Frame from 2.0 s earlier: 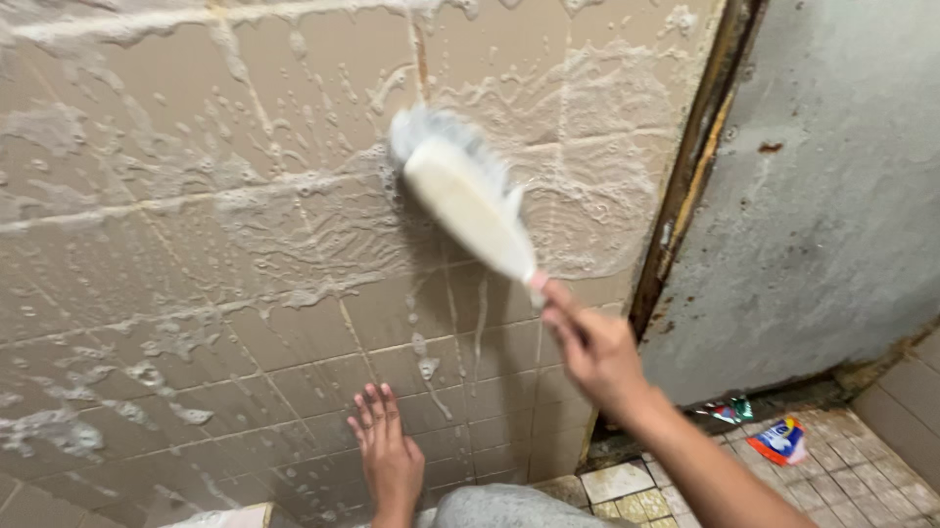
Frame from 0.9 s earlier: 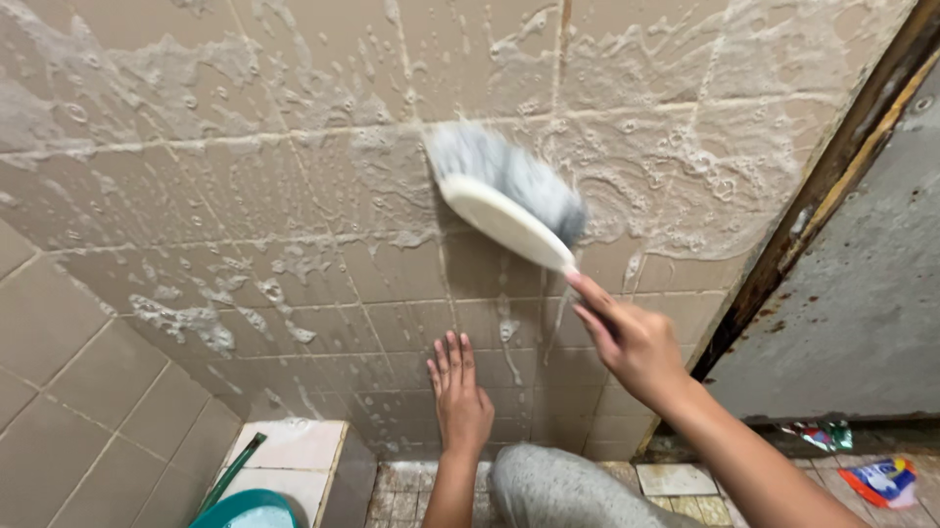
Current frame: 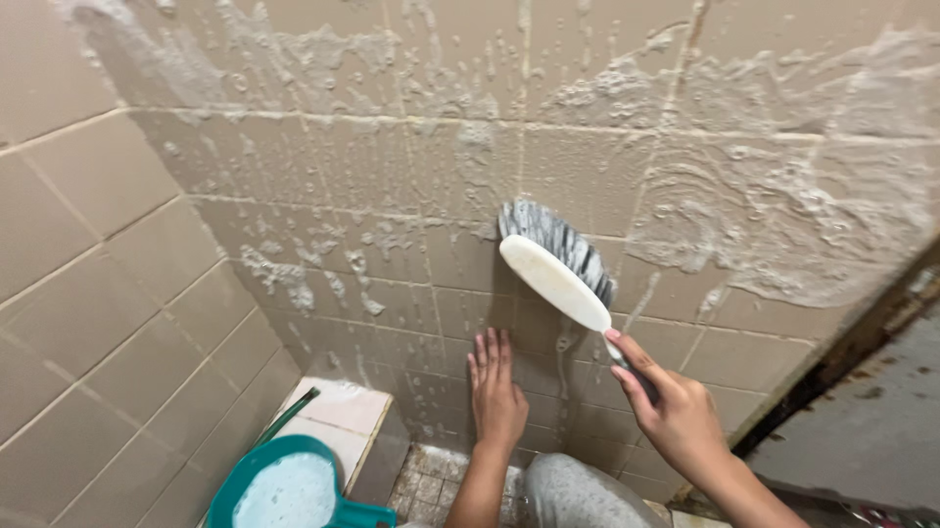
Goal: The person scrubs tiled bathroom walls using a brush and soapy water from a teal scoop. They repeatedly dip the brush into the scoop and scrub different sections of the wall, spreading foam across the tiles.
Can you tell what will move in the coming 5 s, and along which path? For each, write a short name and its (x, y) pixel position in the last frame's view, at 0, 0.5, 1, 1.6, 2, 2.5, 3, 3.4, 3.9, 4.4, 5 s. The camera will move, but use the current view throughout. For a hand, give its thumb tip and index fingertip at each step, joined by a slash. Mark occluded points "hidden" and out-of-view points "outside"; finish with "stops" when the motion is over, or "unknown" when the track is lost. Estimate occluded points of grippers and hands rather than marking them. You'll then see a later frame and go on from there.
white scrub brush with gray bristles: (566, 285) (407, 342) (280, 467) (247, 498) (262, 496) (262, 490) (268, 471) (247, 351) (221, 257) (234, 235) (244, 254)
left hand: (505, 384)/(499, 331) (391, 393)/(368, 373) outside outside outside outside outside outside outside outside outside
right hand: (616, 376)/(616, 330) (483, 411)/(472, 372) (347, 469)/(321, 453) (321, 502)/(291, 482) (329, 499)/(299, 475) (355, 495)/(320, 475) (342, 481)/(319, 454) (335, 384)/(310, 365) (287, 303)/(274, 289) (306, 291)/(294, 270) (326, 303)/(307, 289)

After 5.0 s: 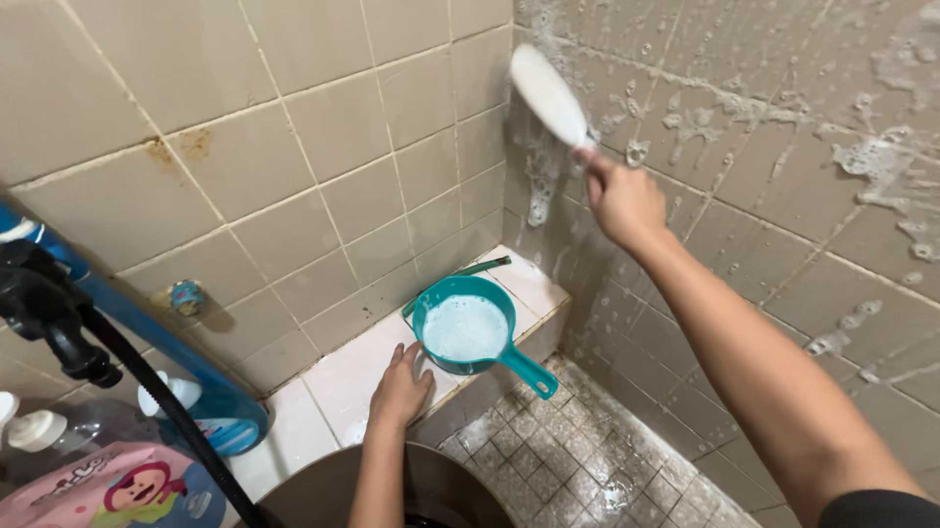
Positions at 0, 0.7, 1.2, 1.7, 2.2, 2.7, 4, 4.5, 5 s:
white scrub brush with gray bristles: (555, 106) (581, 115) (601, 123) (648, 144) (674, 166) (674, 74) (718, 165) (712, 183) (726, 191)
left hand: (430, 373)/(417, 341) (427, 370)/(425, 355) (432, 368)/(427, 363) (438, 371)/(433, 369) (435, 374)/(428, 374) stops
right hand: (598, 180)/(585, 161) (626, 181)/(615, 157) (652, 185)/(640, 165) (712, 214)/(697, 188) (742, 234)/(728, 209) (726, 180)/(703, 143) (783, 254)/(782, 229) (772, 274)/(774, 267) (797, 284)/(780, 242)

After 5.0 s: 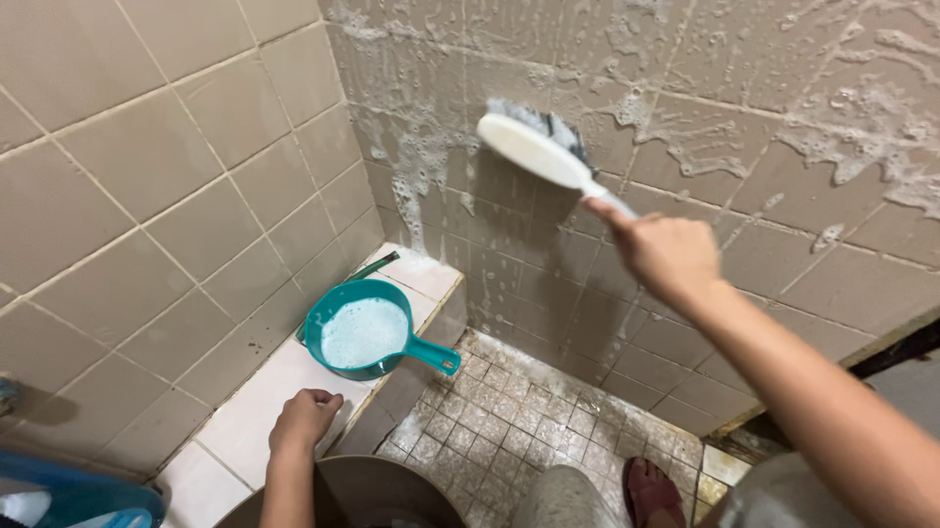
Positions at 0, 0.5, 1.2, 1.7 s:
white scrub brush with gray bristles: (543, 154) (558, 172) (639, 145) (679, 159)
right hand: (615, 220)/(595, 188) (631, 240)/(602, 209) (707, 227)/(693, 190) (750, 243)/(730, 208)

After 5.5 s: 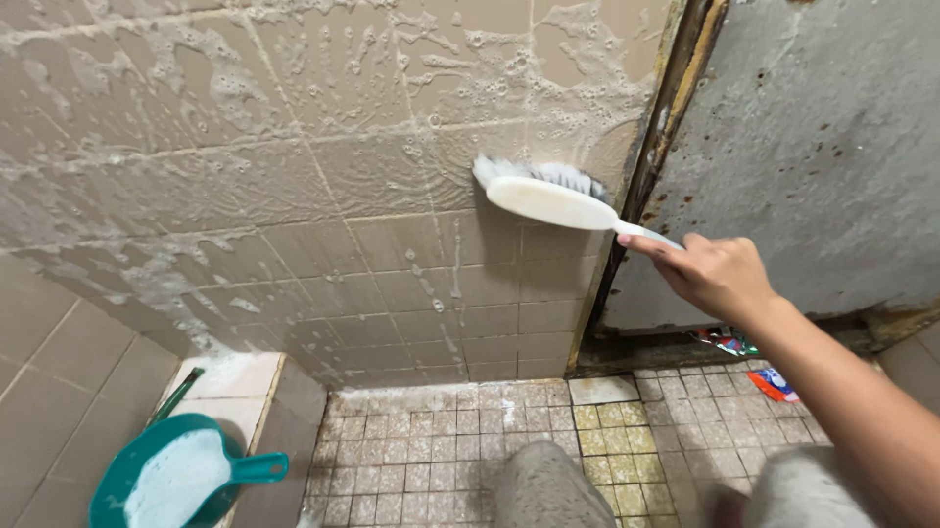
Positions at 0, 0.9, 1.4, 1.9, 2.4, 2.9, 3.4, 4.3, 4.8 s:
white scrub brush with gray bristles: (562, 204) (511, 206) (546, 218) (568, 229) (568, 259) (566, 263) (570, 252) (565, 260) (568, 265)
right hand: (654, 256)/(625, 240) (595, 272)/(572, 244) (612, 267)/(594, 245) (639, 273)/(622, 249) (634, 291)/(615, 270) (625, 294)/(609, 273) (633, 289)/(619, 266) (627, 300)/(614, 280) (635, 303)/(620, 280)

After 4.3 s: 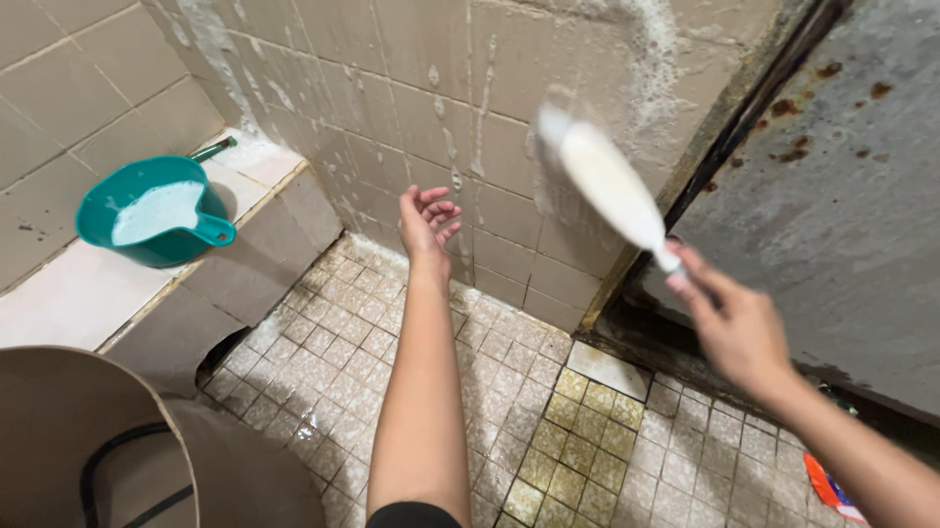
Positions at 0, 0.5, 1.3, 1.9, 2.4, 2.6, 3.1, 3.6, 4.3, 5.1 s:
white scrub brush with gray bristles: (614, 191) (616, 203) (571, 306) (552, 285) (558, 252) (575, 182) (555, 286) (565, 322) (565, 252) (577, 263)
left hand: (409, 188)/(441, 191) (430, 196)/(451, 203) (474, 241)/(483, 250) (462, 284)/(458, 289) (461, 290)/(459, 292) (462, 291)/(459, 290) (454, 292)/(453, 293) (452, 295)/(449, 294) (464, 295)/(459, 293) (447, 300)/(442, 302)
right hand: (669, 283)/(669, 251) (680, 293)/(678, 257) (618, 344)/(617, 319) (603, 331)/(601, 302) (608, 311)/(601, 281) (629, 272)/(626, 253) (600, 340)/(595, 311) (605, 361)/(620, 369) (605, 322)/(613, 326) (610, 329)/(616, 338)

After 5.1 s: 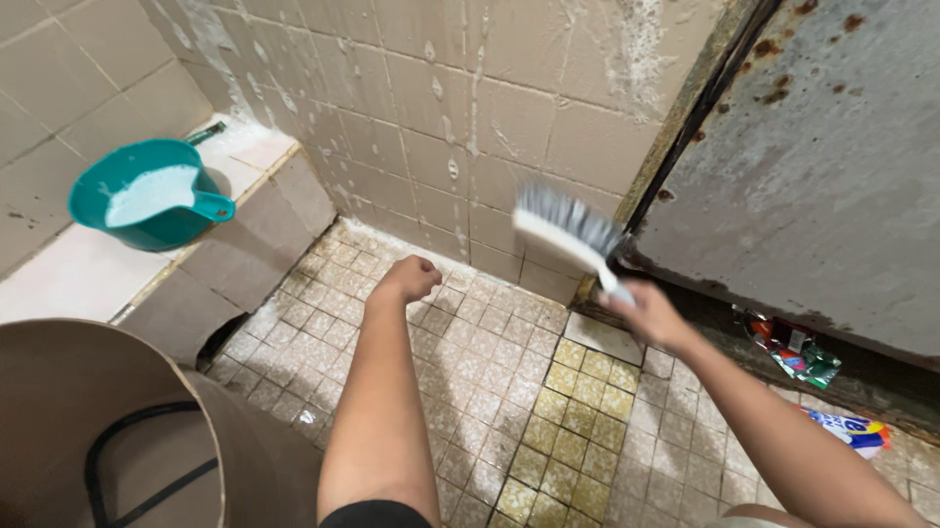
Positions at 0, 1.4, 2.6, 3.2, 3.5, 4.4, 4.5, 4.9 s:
white scrub brush with gray bristles: (570, 235) (580, 271) (501, 88) (633, 53) (623, 103) outside (697, 11) (664, 74)
left hand: (441, 276)/(437, 279) (448, 276)/(450, 280) (523, 165)/(513, 173) (606, 145)/(580, 153) (602, 186)/(585, 194) (675, 68)/(641, 108) (662, 113)/(632, 140) (635, 153)/(606, 171)
right hand: (604, 298)/(609, 308) (614, 323)/(621, 337) (583, 320)/(593, 277) (593, 318)/(595, 306) (593, 323)/(595, 318) (592, 313)/(592, 310) (592, 316)/(591, 313) (593, 324)/(594, 322)

